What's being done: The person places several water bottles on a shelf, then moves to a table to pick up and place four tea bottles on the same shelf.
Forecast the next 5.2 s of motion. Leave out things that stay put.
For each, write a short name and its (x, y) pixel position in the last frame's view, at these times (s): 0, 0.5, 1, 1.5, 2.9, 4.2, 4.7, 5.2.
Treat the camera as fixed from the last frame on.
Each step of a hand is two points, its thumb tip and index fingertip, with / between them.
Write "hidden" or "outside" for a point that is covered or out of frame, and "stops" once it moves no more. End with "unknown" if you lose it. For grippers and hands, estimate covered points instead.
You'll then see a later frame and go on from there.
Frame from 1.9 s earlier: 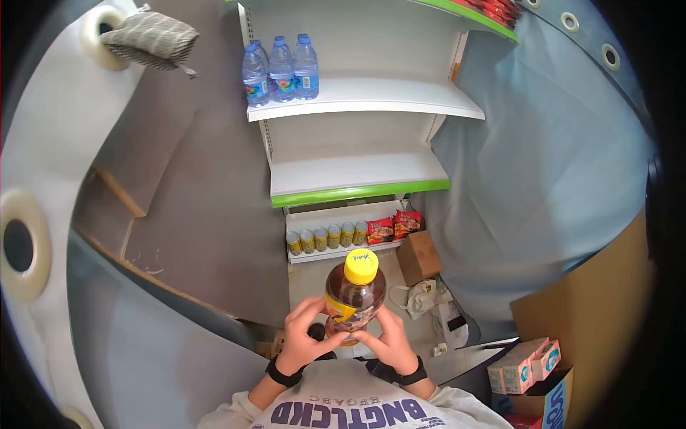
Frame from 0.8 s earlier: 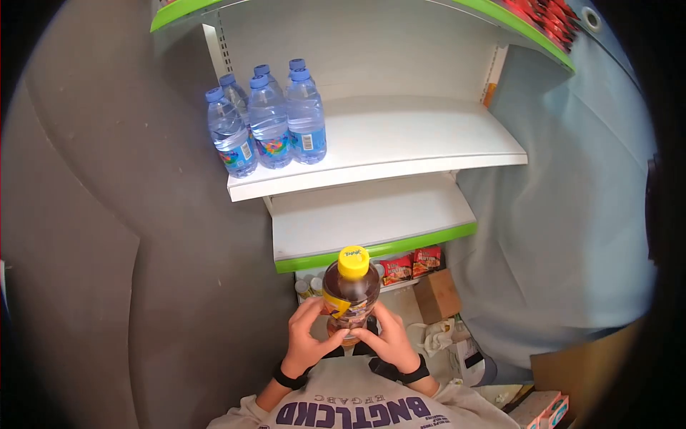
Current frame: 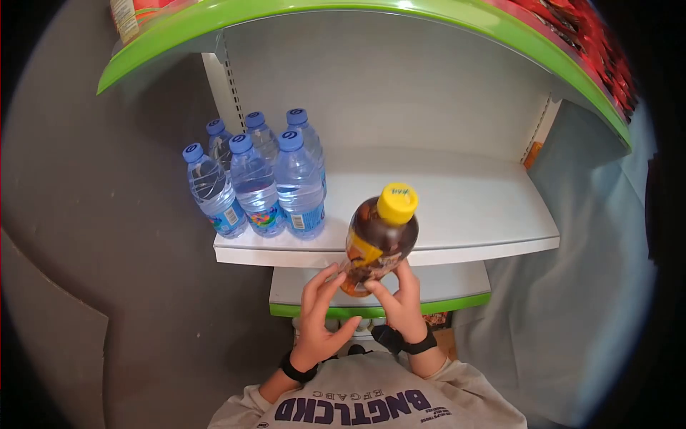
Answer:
iced tea bottle with yellow cap: (378, 240) (364, 186) (361, 181) (347, 152) (348, 165) stops
left hand: (356, 316)/(340, 273) (380, 285)/(353, 231) (379, 293)/(354, 234) (373, 235)/(348, 196) outside/(429, 412) unknown
right hand: (361, 285)/(374, 251) (360, 228)/(373, 198) (362, 266)/(377, 222) (348, 222)/(355, 195) outside unknown

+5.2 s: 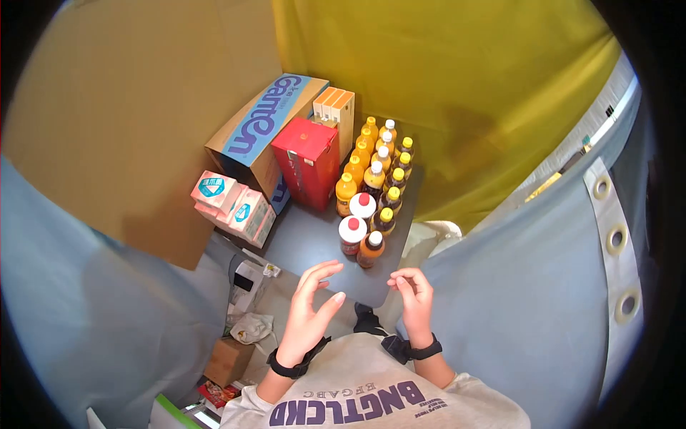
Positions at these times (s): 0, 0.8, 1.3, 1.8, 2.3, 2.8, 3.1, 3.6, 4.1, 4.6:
iced tea bottle with yellow cap: (383, 225) (387, 222) (394, 217) (431, 196) (379, 239) (293, 353) outside outside hidden hidden
left hand: (342, 298)/(341, 266) (391, 229)/(380, 215) (394, 227)/(384, 208) (417, 221)/(410, 184) (403, 259)/(363, 232) (320, 382)/(262, 368) outside outside unknown
right hand: (398, 277)/(393, 275) (390, 226)/(387, 204) (393, 218)/(394, 204) (445, 212)/(450, 176) (402, 266)/(385, 223) (332, 372)/(299, 343) outside/(256, 420) outside outside unknown

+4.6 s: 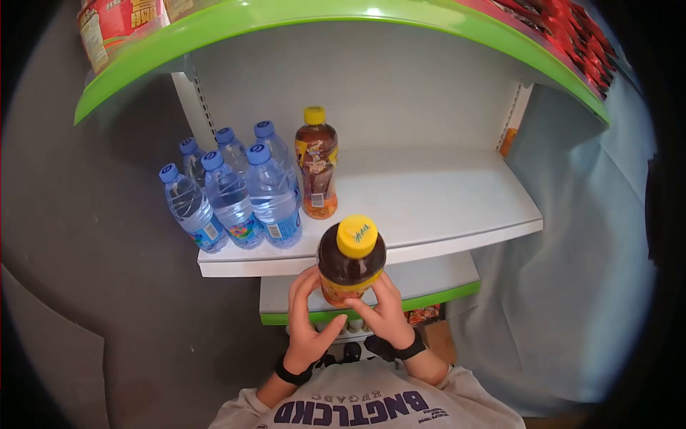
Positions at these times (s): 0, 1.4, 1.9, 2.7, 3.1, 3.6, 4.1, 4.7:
iced tea bottle with yellow cap: (350, 263) (313, 187) stops
left hand: (344, 316)/(317, 272) (344, 259)/(308, 221) (344, 267)/(316, 226) (358, 377)/(361, 344) (400, 408)/(416, 380) outside unknown
right hand: (344, 301)/(354, 267) (328, 235)/(339, 206) (333, 237)/(341, 210) (389, 371)/(398, 358) (429, 417)/(442, 408) outside unknown

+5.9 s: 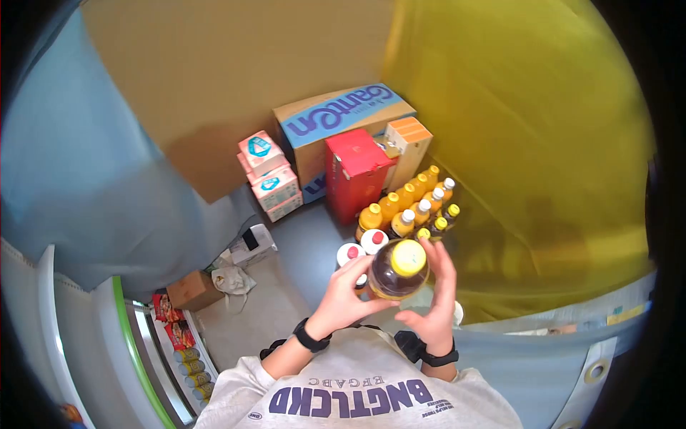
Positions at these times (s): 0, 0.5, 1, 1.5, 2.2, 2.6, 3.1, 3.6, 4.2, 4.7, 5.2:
iced tea bottle with yellow cap: (396, 272) (228, 293) (117, 331) (100, 371) (82, 379) (63, 376) (58, 385) hidden hidden hidden hidden
left hand: (396, 301)/(384, 259) (234, 332)/(213, 300) (123, 360)/(111, 341) (105, 386)/(96, 377) (81, 386)/(77, 386) unknown
right hand: (390, 317)/(435, 244) (249, 340)/(246, 300) (145, 368)/(132, 337) (124, 395)/(105, 369) (94, 392)/(79, 377) (69, 387)/(58, 376) unknown

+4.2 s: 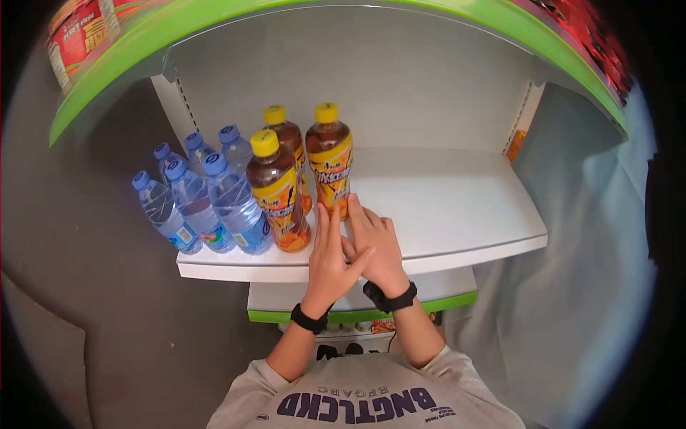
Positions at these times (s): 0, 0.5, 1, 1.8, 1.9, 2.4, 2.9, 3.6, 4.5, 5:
left hand: (367, 250)/(333, 206) (335, 321)/(310, 273) (341, 392)/(335, 348) outside outside unknown
right hand: (341, 239)/(356, 197) (361, 307)/(364, 292) (385, 403)/(385, 397) outside outside unknown

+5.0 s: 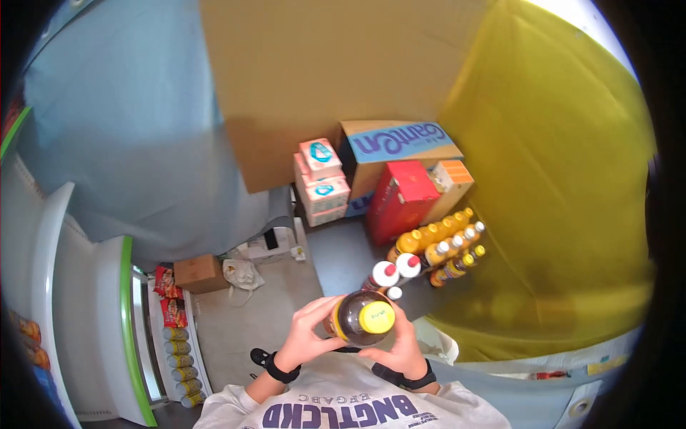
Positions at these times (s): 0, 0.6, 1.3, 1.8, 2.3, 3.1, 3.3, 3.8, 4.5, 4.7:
iced tea bottle with yellow cap: (360, 319) (142, 328) (86, 367) (43, 340) hidden hidden hidden hidden hidden hidden
left hand: (351, 340)/(347, 299) (156, 351)/(136, 322) (108, 378)/(96, 368) (66, 352)/(50, 352) (49, 326)/(34, 340) unknown
right hand: (355, 355)/(375, 296) (169, 353)/(155, 316) (115, 387)/(96, 357) (71, 358)/(60, 346) (39, 336)/(32, 324) (43, 339)/(31, 322) (41, 339)/(30, 322) (42, 340)/(31, 320) (57, 319)/(48, 304) (73, 316)/(65, 297)

